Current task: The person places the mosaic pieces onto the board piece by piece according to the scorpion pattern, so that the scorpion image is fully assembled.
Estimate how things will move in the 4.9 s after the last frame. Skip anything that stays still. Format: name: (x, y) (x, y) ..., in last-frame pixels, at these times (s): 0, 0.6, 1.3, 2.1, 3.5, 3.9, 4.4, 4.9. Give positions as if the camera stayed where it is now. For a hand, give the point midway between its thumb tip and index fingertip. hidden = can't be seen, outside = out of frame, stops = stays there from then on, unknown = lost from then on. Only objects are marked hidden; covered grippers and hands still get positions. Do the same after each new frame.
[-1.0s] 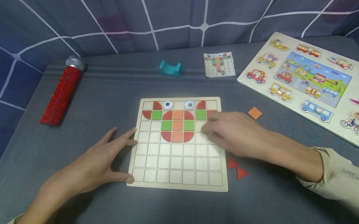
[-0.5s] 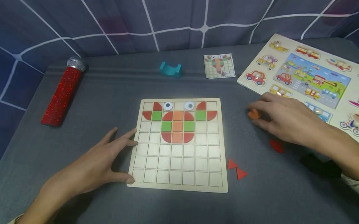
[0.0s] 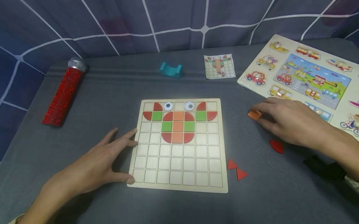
orange square tile: (255, 114) (253, 116) (202, 145) (176, 151) stops
right hand: (254, 116) (252, 117) (201, 149) (177, 153) (177, 155) (200, 150) (238, 145) (269, 145)

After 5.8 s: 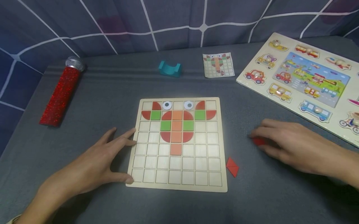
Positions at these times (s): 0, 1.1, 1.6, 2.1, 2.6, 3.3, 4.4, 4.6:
red quarter-circle tile: (259, 141) (173, 165) (175, 164) stops
red triangle tile: (231, 164) hidden hidden hidden hidden (230, 162) (234, 163) (223, 161)
right hand: (255, 145) (174, 167) (174, 168) (176, 168) (179, 168) (218, 169) (228, 169) (220, 167)

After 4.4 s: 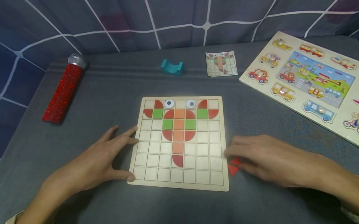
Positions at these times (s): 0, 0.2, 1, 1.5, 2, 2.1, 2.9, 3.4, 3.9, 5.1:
red triangle tile: (236, 162) (225, 160) (187, 166) (189, 165) (189, 166) (189, 165) (189, 165) (189, 165) (189, 165) hidden
red triangle tile: (233, 170) (233, 170) hidden hidden hidden hidden hidden (232, 170) (233, 168) (189, 178)
right hand: (230, 168) (222, 167) (183, 169) (186, 169) (186, 170) (187, 170) (214, 169) (223, 173) (225, 173) (187, 183)

